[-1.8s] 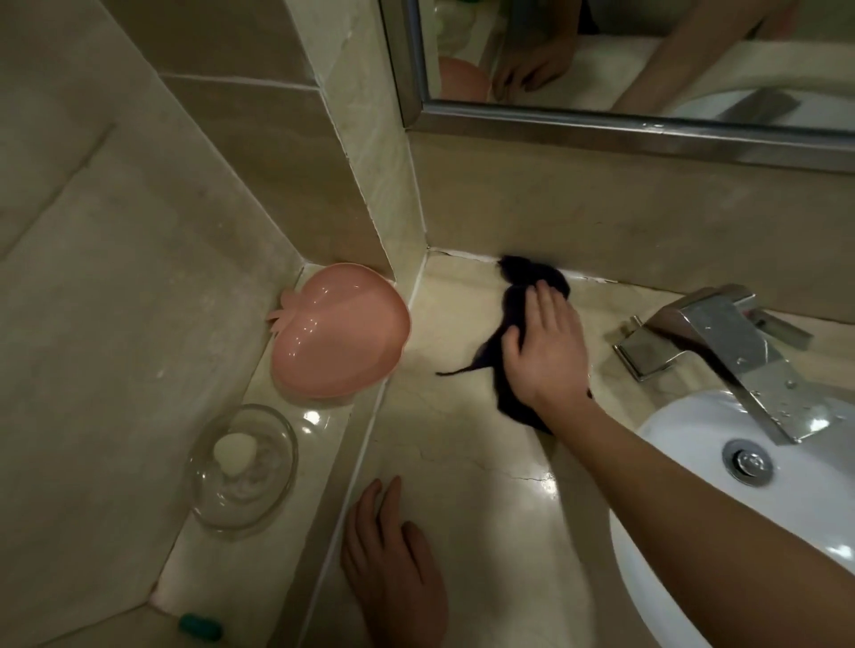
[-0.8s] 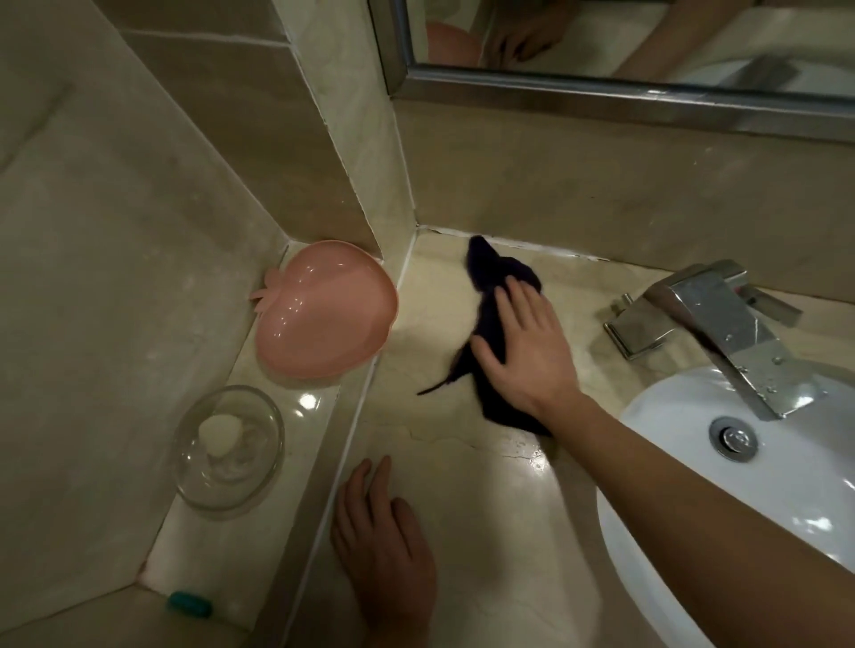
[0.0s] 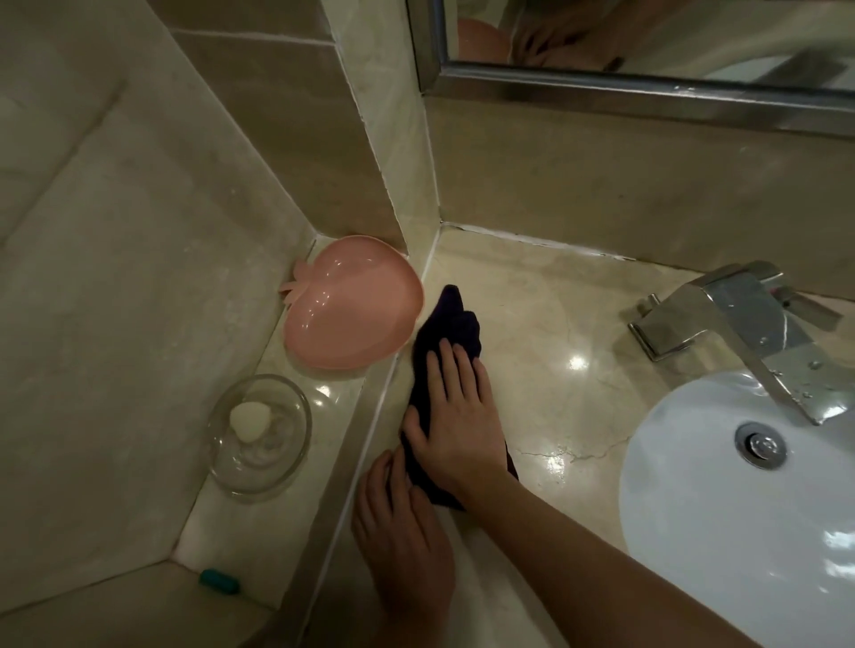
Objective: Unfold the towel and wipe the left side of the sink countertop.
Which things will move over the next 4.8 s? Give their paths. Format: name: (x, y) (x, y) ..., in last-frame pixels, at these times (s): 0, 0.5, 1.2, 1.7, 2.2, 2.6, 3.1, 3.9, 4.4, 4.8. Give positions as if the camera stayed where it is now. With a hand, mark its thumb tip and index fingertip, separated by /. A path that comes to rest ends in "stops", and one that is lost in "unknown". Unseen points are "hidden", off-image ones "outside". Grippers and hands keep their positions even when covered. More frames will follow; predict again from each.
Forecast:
dark purple towel: (450, 397) (462, 315) (599, 390) (486, 547) (396, 591) (412, 590) (546, 638) outside outside outside
left hand: (412, 488)/(402, 456) (407, 489)/(389, 452) (409, 488)/(393, 453) (429, 509)/(424, 464) outside/(317, 604) outside/(354, 605) outside/(441, 630) outside/(434, 619) outside outside
right hand: (415, 406)/(437, 357) (434, 313)/(467, 278) (580, 387)/(607, 352) (449, 570)/(464, 503) (346, 635)/(374, 550) (378, 615)/(396, 543) (513, 647)/(546, 583) outside outside outside

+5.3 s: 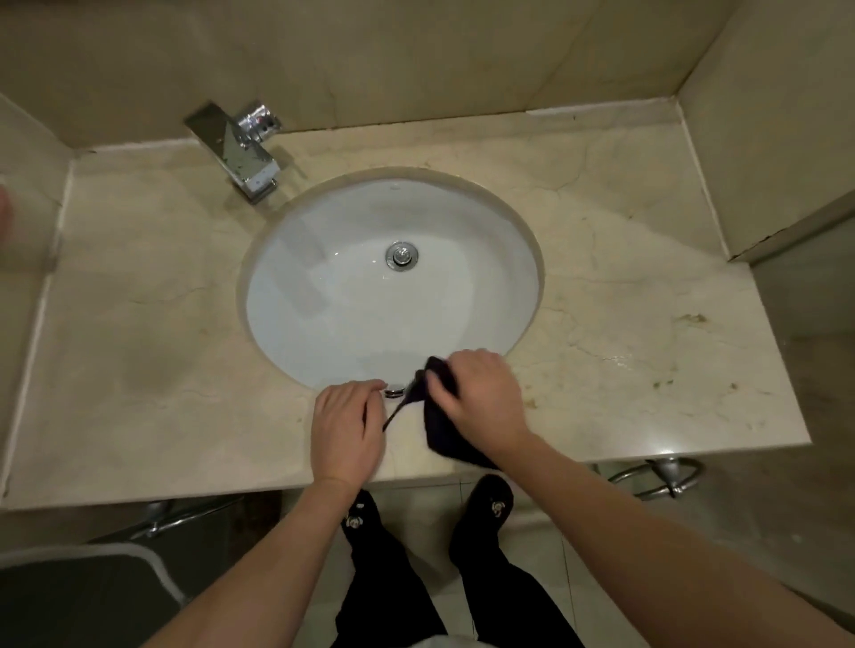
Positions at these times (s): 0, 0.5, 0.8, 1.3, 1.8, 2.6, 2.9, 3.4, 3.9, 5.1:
dark purple towel: (454, 412) (575, 385) (515, 378) (684, 356) (648, 390) (670, 294) (674, 280) (603, 310) (577, 372) (700, 381)
left hand: (369, 394)/(385, 391) (453, 366)/(461, 349) (447, 361)/(451, 349) (449, 361)/(456, 355) (462, 363)/(476, 373) (508, 334)/(516, 338) (508, 335)/(517, 340) (511, 329)/(518, 345) (512, 319)/(519, 328) (518, 329)/(528, 332)
right hand: (431, 371)/(454, 383) (539, 371)/(552, 330) (471, 366)/(476, 330) (664, 335)/(682, 310) (620, 374)/(627, 340) (651, 277)/(662, 246) (653, 264)/(674, 227) (571, 312)/(563, 280) (537, 381)/(526, 338) (668, 384)/(668, 349)

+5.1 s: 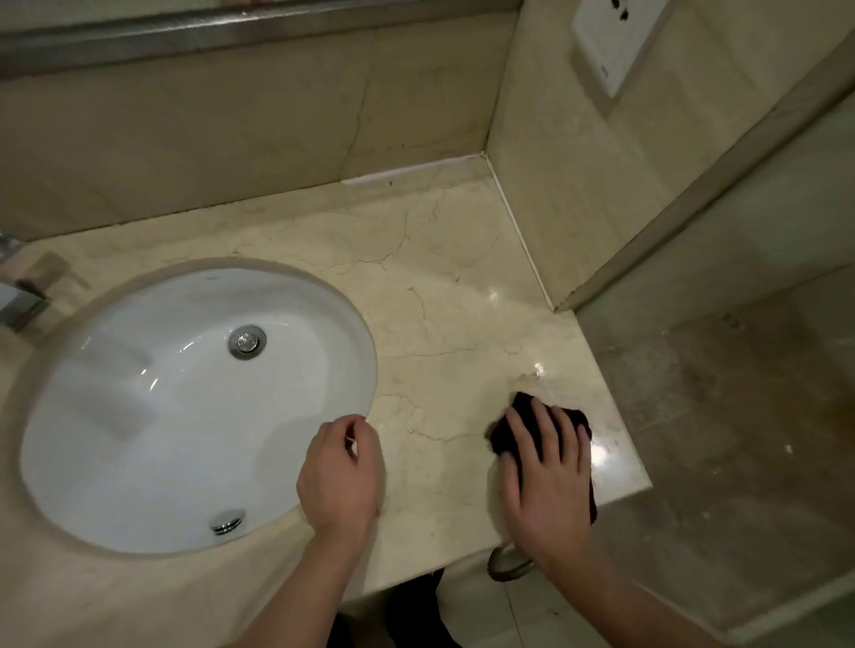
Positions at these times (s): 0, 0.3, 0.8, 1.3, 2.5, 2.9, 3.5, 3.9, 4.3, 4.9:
dark purple towel: (541, 448) (521, 374) (478, 220) (465, 226) (445, 230) (422, 262) hidden hidden hidden hidden
left hand: (352, 427)/(367, 426) (358, 331)/(379, 350) (363, 328)/(378, 345) (363, 324)/(379, 342) (362, 328)/(377, 343) (358, 316)/(379, 339) unknown
right hand: (511, 457)/(511, 416) (494, 378)/(489, 341) (456, 208)/(461, 193) (446, 200)/(463, 181) (426, 207)/(438, 187) (403, 244)/(412, 219) unknown

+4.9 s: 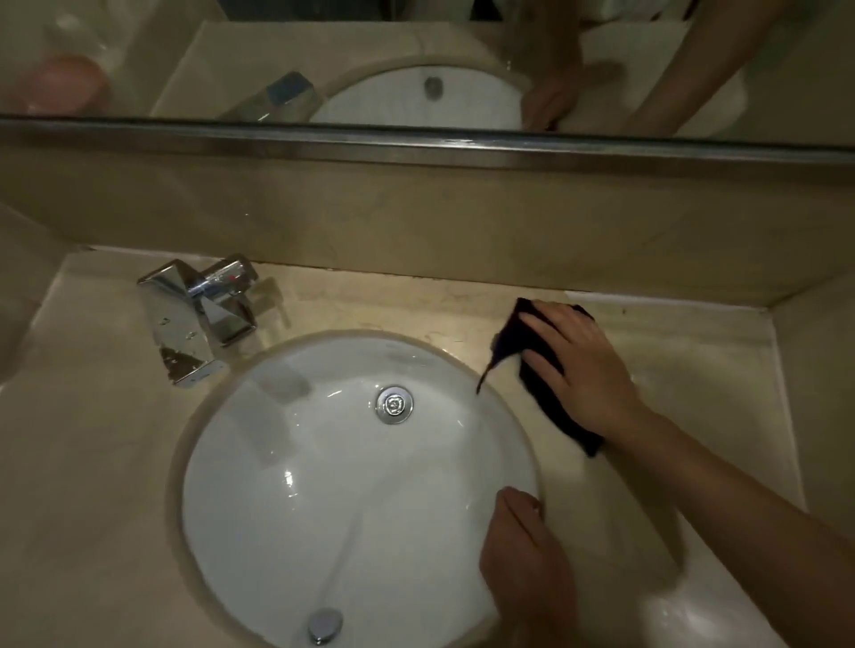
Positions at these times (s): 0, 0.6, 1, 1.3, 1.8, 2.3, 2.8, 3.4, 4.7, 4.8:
dark purple towel: hidden (654, 423) (691, 510) (652, 538) (735, 533) (669, 543) (733, 497) (732, 459) (724, 412) (712, 372)

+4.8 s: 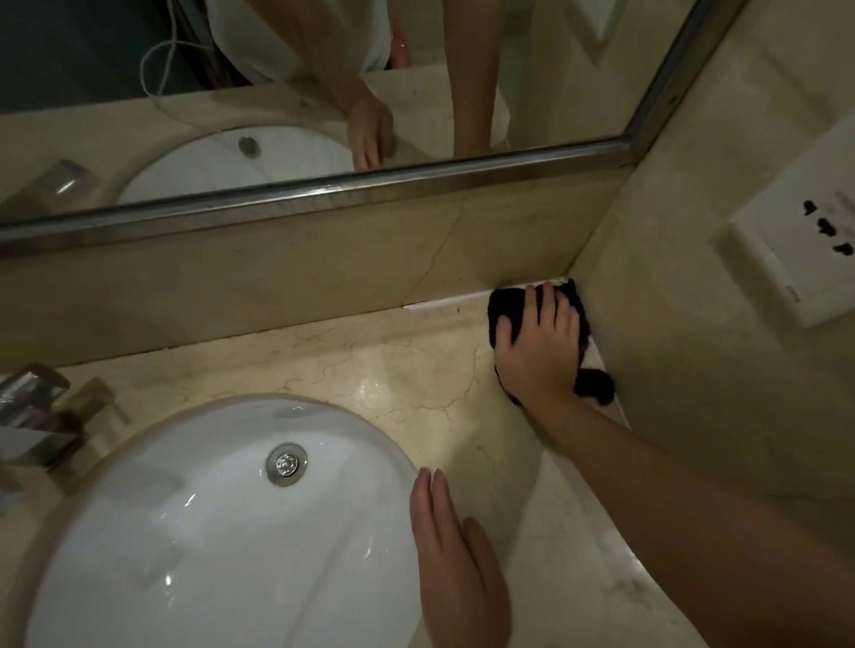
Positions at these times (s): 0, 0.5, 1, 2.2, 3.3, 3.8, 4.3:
dark purple towel: (541, 341) (457, 366) (416, 379) (396, 376) (543, 443) (550, 474) (611, 556)
left hand: (460, 524)/(438, 472) (437, 526)/(409, 476) (422, 526)/(414, 486) (426, 522)/(424, 480) (427, 525)/(420, 484) (430, 529)/(419, 484) (443, 523)/(421, 483)
right hand: (508, 322)/(534, 302) (420, 364)/(426, 330) (379, 392)/(374, 355) (361, 389)/(363, 351) (504, 435)/(513, 390) (504, 469)/(516, 418) (569, 550)/(576, 490)

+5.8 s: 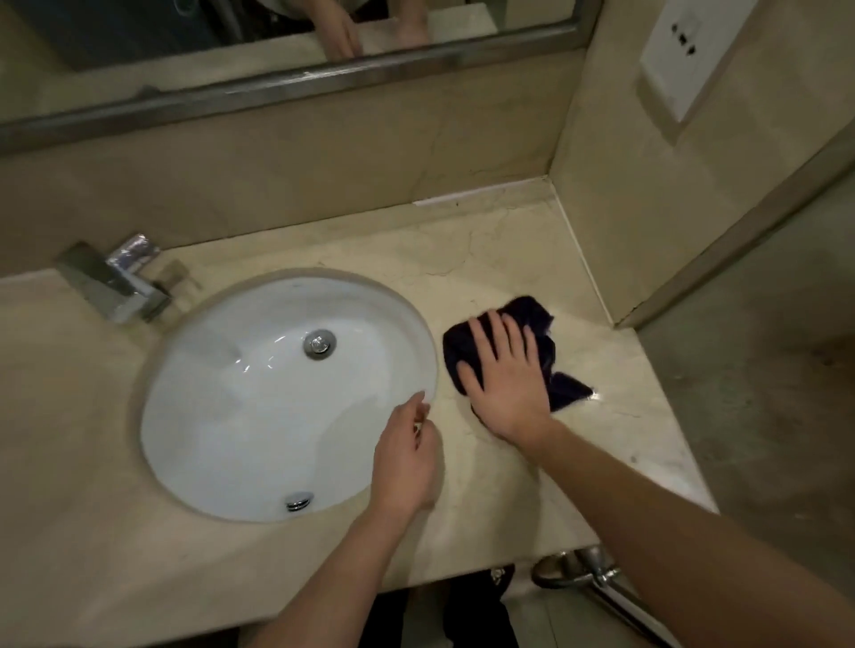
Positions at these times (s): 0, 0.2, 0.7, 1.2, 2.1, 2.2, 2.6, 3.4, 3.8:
dark purple towel: (505, 361) (472, 460) (466, 349) (434, 314) (313, 248) (273, 255) (219, 274) (256, 291) (216, 299)
left hand: (421, 421)/(423, 393) (399, 459)/(417, 437) (264, 441)/(271, 416) (167, 400)/(139, 366) (130, 395)/(130, 361) stops
right hand: (467, 362)/(478, 324) (423, 476)/(429, 426) (426, 346)/(448, 307) (396, 302)/(423, 273) (292, 265)/(303, 239) (254, 276)/(262, 247) (205, 277)/(208, 260) (287, 316)/(251, 276) (213, 321)/(193, 301)

